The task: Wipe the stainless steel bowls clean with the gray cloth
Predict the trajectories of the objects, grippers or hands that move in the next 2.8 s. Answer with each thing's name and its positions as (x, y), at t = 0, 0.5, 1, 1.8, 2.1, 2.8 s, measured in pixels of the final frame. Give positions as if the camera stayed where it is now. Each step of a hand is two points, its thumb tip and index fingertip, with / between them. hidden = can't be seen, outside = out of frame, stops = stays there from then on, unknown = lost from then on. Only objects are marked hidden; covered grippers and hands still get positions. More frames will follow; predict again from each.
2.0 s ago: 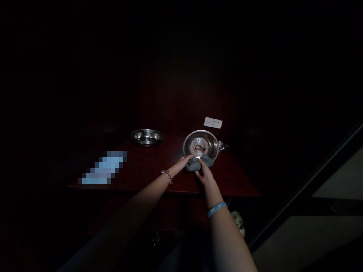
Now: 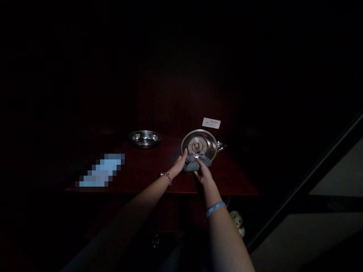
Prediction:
large stainless steel bowl: (199, 147) (195, 151) (197, 151) (198, 151) (196, 150) (192, 149)

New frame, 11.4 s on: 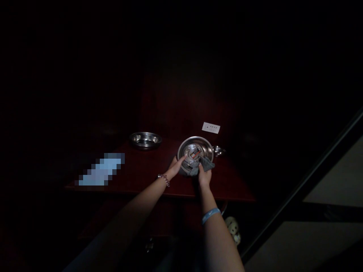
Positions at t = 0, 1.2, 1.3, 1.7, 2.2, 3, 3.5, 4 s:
left hand: (187, 156)/(187, 154) (188, 158)/(189, 156) (188, 157)/(189, 155) (191, 157)/(191, 155) (189, 157)/(189, 154) (193, 162)/(194, 157) (185, 154)/(188, 158) (182, 153)/(183, 153)
right hand: (200, 164)/(203, 161) (203, 163)/(206, 162) (203, 163)/(205, 162) (201, 164)/(206, 168) (202, 163)/(205, 162) (205, 164)/(210, 164) (195, 163)/(200, 163) (194, 165)/(195, 164)

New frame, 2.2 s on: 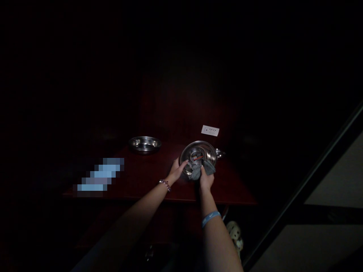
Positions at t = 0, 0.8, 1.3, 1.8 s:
gray cloth: (202, 169) (203, 169) (197, 170) (195, 170)
left hand: (189, 160)/(189, 157) (193, 165)/(194, 161) (185, 158)/(188, 162) (182, 157)/(184, 156)
right hand: (203, 166)/(205, 166) (206, 168)/(210, 167) (196, 166)/(200, 166) (194, 168)/(195, 168)

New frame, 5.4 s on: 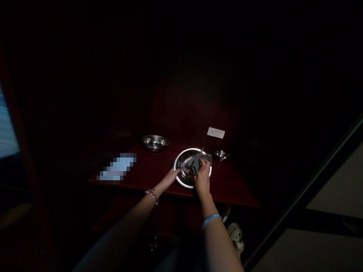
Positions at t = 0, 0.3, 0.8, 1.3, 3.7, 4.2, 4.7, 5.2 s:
gray cloth: (198, 162) (191, 164) (186, 168) (187, 169) (197, 162) (192, 171) (189, 165) (192, 163)
left hand: (182, 170)/(185, 168) (183, 168)/(185, 167) (179, 161)/(184, 164) (177, 160)/(184, 164) (183, 164)/(186, 163) stops
right hand: (198, 175)/(199, 159) (194, 175)/(193, 159) (185, 172)/(182, 171) (191, 169)/(194, 159) (195, 169)/(191, 159) (190, 173)/(188, 165) (197, 163)/(194, 161) (191, 167)/(193, 159)

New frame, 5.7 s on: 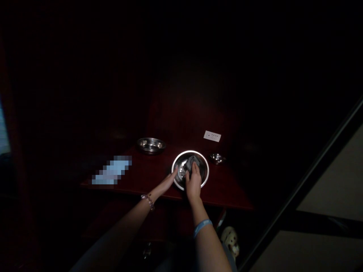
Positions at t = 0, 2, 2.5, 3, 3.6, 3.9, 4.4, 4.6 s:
large stainless steel bowl: (191, 170) (187, 168) (187, 167) (186, 166) (185, 165) (190, 170) (186, 166) (187, 168)
gray cloth: (192, 164) (193, 168) (183, 178) (176, 177) (197, 168) (191, 164) (191, 172) (191, 168)
left hand: (178, 166)/(184, 169) (176, 164)/(178, 164) (176, 165)/(177, 165) unknown
right hand: (189, 172)/(193, 162) (190, 171)/(193, 165) (184, 175)/(186, 178) (172, 186)/(172, 171) (199, 168)/(199, 163) (191, 173)/(190, 161) (199, 168)/(195, 167) (199, 167)/(194, 164)

